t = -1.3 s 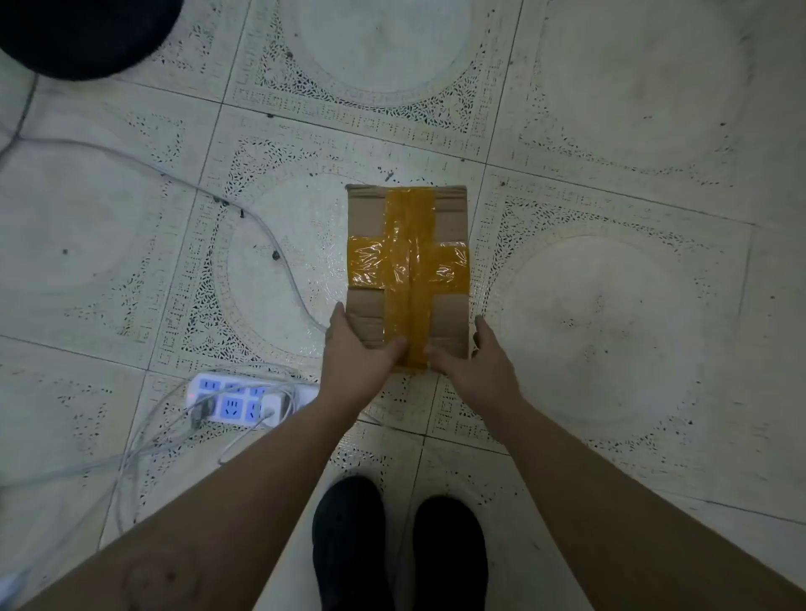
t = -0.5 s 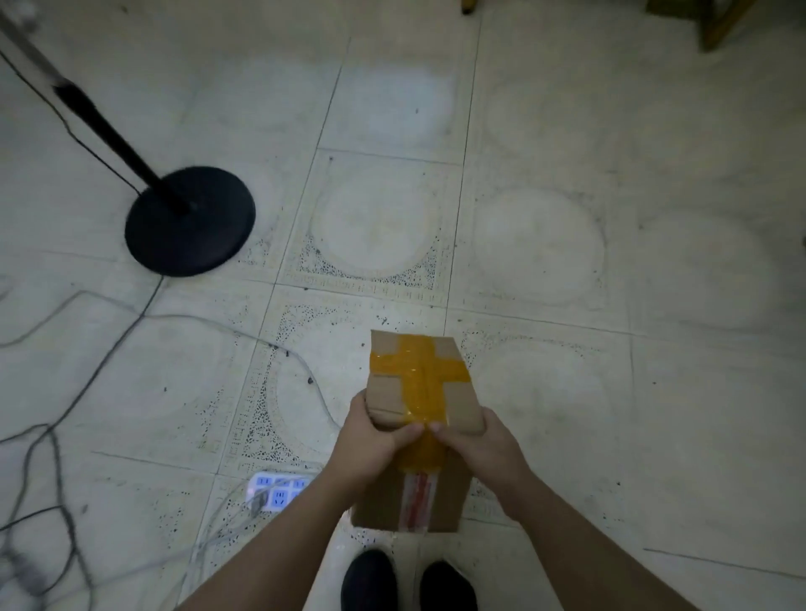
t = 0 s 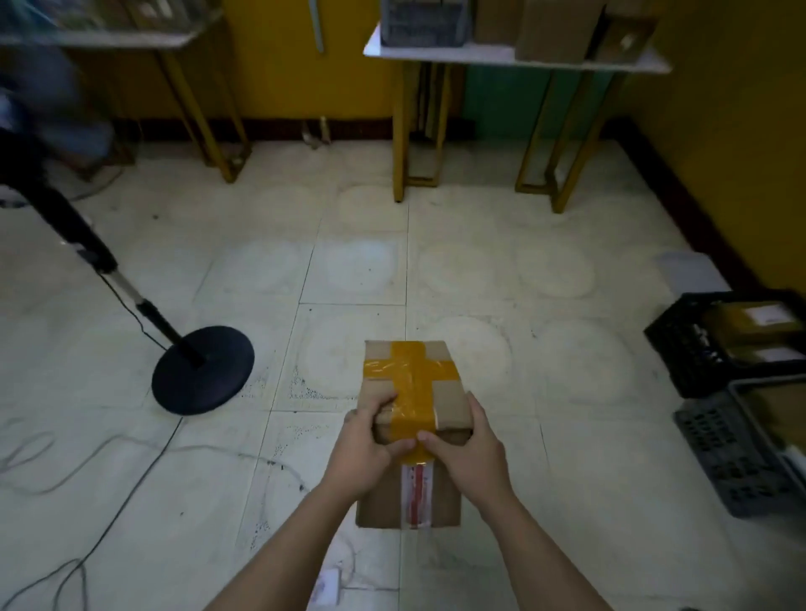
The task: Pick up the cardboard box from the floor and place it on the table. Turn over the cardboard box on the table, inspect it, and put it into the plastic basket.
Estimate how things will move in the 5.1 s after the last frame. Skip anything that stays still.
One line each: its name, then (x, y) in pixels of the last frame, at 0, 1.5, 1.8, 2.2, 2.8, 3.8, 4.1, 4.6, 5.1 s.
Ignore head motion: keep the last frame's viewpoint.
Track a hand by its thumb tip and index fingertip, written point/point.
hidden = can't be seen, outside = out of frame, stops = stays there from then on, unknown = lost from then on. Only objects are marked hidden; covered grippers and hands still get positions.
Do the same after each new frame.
cardboard box with yellow tape cross: (411, 431) (403, 56) (429, 26) outside outside outside outside outside outside
left hand: (416, 443)/(397, 394) (402, 55)/(391, 20) (427, 27)/outside outside outside outside outside outside outside
right hand: (417, 433)/(459, 389) (408, 49)/(429, 8) (434, 20)/outside outside outside outside outside outside outside

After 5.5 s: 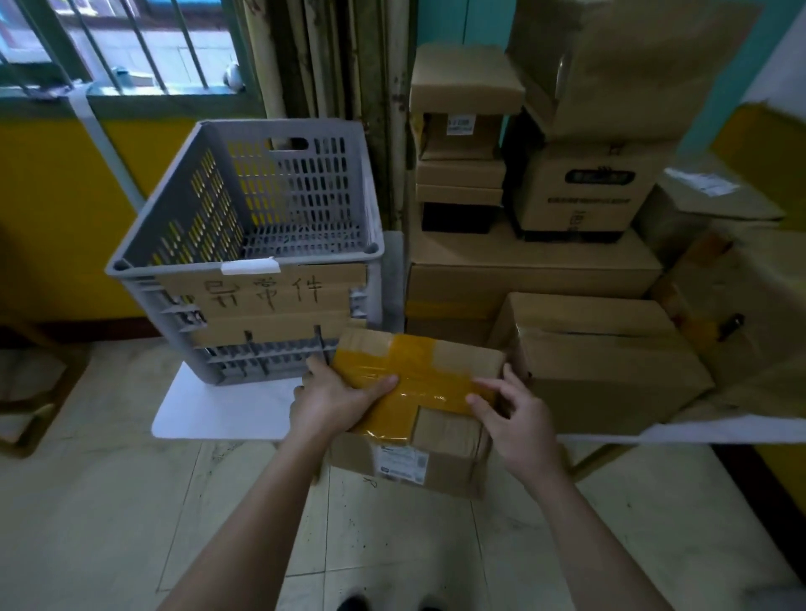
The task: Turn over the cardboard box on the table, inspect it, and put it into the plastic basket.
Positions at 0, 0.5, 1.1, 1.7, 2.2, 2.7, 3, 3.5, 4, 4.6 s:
cardboard box with yellow tape cross: (416, 408) (411, 401) (407, 401) (404, 405) (409, 402) (417, 413) (415, 394) (423, 396) (434, 408) (444, 432)
left hand: (400, 374)/(323, 357) (398, 385)/(341, 360) (360, 369)/(345, 365) (394, 368)/(334, 351) (358, 359)/(341, 362) (356, 389)/(338, 385) (379, 421)/(324, 384) (385, 439)/(346, 391) (391, 418)/(329, 379) (375, 436)/(347, 415)
right hand: (466, 398)/(469, 379) (428, 392)/(461, 348) (471, 386)/(491, 345) (426, 367)/(485, 375) (464, 372)/(482, 383) (474, 390)/(492, 390) (467, 401)/(495, 374) (463, 428)/(500, 371) (476, 441)/(513, 385) (519, 438)/(517, 422)

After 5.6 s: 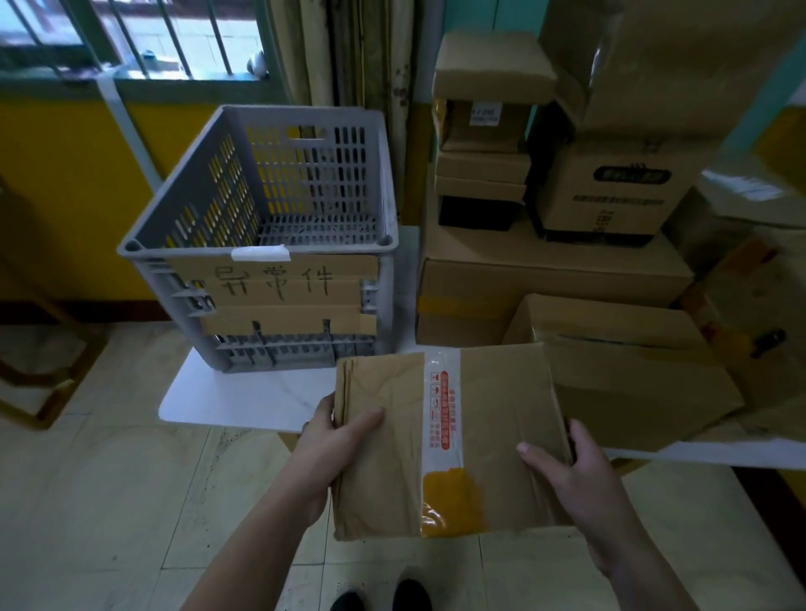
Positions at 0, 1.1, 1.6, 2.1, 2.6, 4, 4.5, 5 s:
cardboard box with yellow tape cross: (447, 441) (462, 439) (447, 430) (442, 426) (433, 403) (432, 427) (425, 433) (449, 452)
left hand: (383, 403)/(354, 392) (339, 369)/(363, 381) (331, 370)/(348, 385) (343, 418)/(337, 402) (346, 371)/(324, 388) (322, 406)/(336, 373) (352, 398)/(339, 400) (317, 353)/(333, 413)
right hand: (517, 438)/(533, 419) (585, 401)/(565, 391) (549, 416)/(535, 406) (537, 430)/(530, 411) (522, 420)/(530, 401) (578, 401)/(532, 392) (515, 431)/(524, 425) (521, 436)/(533, 408)

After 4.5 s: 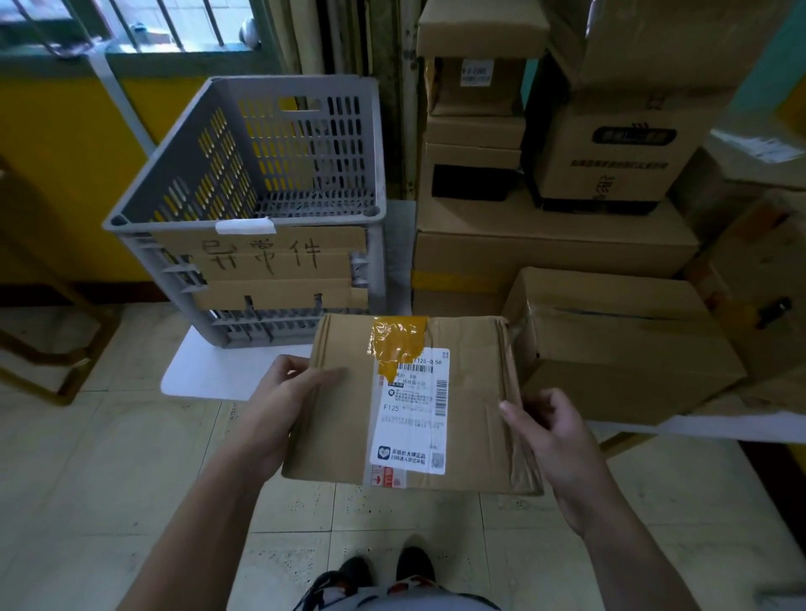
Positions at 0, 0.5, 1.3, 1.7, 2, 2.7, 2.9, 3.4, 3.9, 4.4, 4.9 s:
cardboard box with yellow tape cross: (411, 403) (432, 421) (420, 410) (404, 424) (393, 420) (416, 416) (415, 426) (412, 419) (412, 391) (436, 349) (447, 379)
left hand: (337, 369)/(326, 371) (300, 324)/(317, 384) (345, 358)/(316, 338) (343, 355)/(323, 343) (334, 343)/(305, 384) (386, 385)/(382, 344) (404, 375)/(384, 339) (395, 383)/(373, 335) (404, 375)/(369, 344) (392, 360)/(381, 299) (426, 403)/(395, 324)
right hand: (501, 402)/(511, 396) (506, 407)/(520, 379) (536, 412)/(509, 420) (538, 403)/(509, 407) (496, 377)/(493, 386) (492, 372)/(480, 361) (504, 356)/(473, 344) (462, 376)/(476, 354) (471, 366)/(495, 341) (513, 347)/(486, 327) (554, 328)/(489, 341)

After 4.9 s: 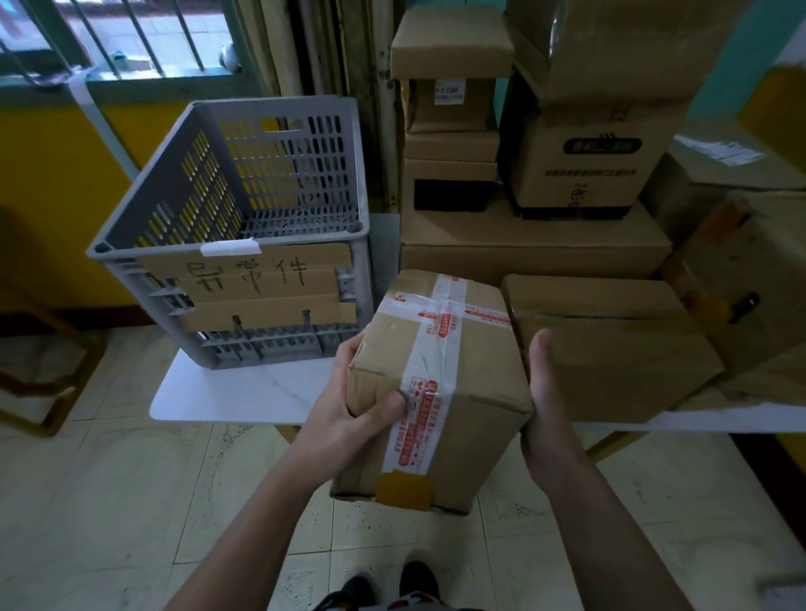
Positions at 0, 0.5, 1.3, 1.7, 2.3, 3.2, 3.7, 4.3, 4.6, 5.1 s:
cardboard box with yellow tape cross: (435, 388) (425, 400) (420, 353) (417, 372) (416, 374) (434, 385) (436, 376) (428, 362) (444, 378) (439, 423)
left hand: (413, 413)/(382, 337) (404, 373)/(372, 325) (333, 318)/(352, 302) (395, 399)/(372, 325) (394, 393)/(357, 321) (414, 384)/(367, 312) (395, 355)/(385, 354) (377, 363)/(368, 327) (339, 334)/(387, 330) (368, 335)/(395, 339)
right hand: (535, 333)/(474, 348) (465, 382)/(492, 318) (489, 406)/(482, 322) (437, 415)/(478, 314) (437, 407)/(480, 316) (474, 374)/(522, 310) (469, 392)/(498, 320) (493, 443)/(509, 316) (468, 415)/(518, 315) (481, 379)/(519, 320)

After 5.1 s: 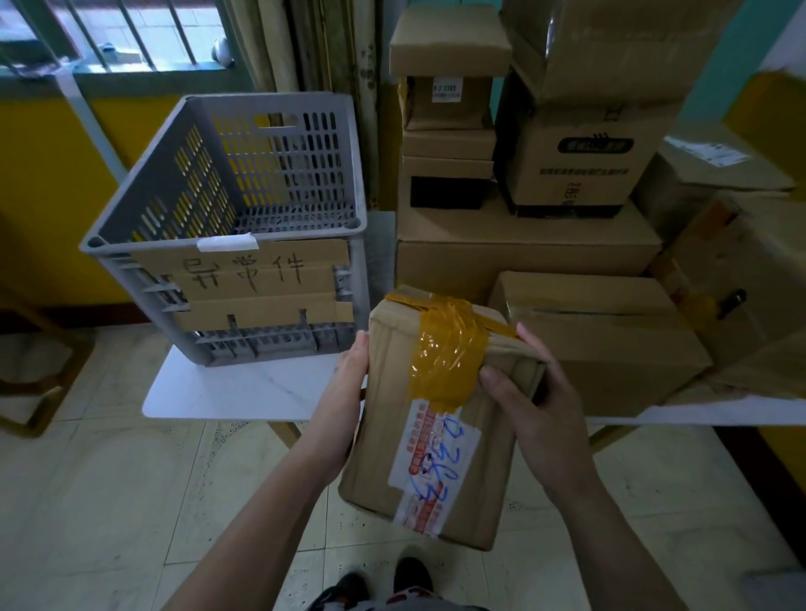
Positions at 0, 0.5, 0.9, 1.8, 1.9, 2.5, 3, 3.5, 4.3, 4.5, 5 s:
cardboard box with yellow tape cross: (438, 416) (472, 389) (459, 390) (457, 402) (453, 409) (391, 392) (357, 344) (258, 113) (226, 121) (247, 149) (257, 184)
left hand: (369, 329)/(393, 334) (426, 372)/(379, 288) (380, 320)/(379, 306) (363, 330)/(346, 321) (360, 335)/(352, 330) (308, 334)/(284, 339) (277, 292)/(218, 256) outside (140, 60)/(125, 94) (196, 122)/(181, 108) (227, 168)/(216, 165)
right hand: (481, 372)/(516, 315) (595, 371)/(547, 365) (564, 363)/(539, 327) (564, 382)/(542, 337) (568, 373)/(548, 335) (515, 354)/(502, 326) (448, 314)/(468, 235) (378, 29)/outside (287, 99)/(296, 61) (298, 126)/(300, 103) (289, 153)/(301, 152)

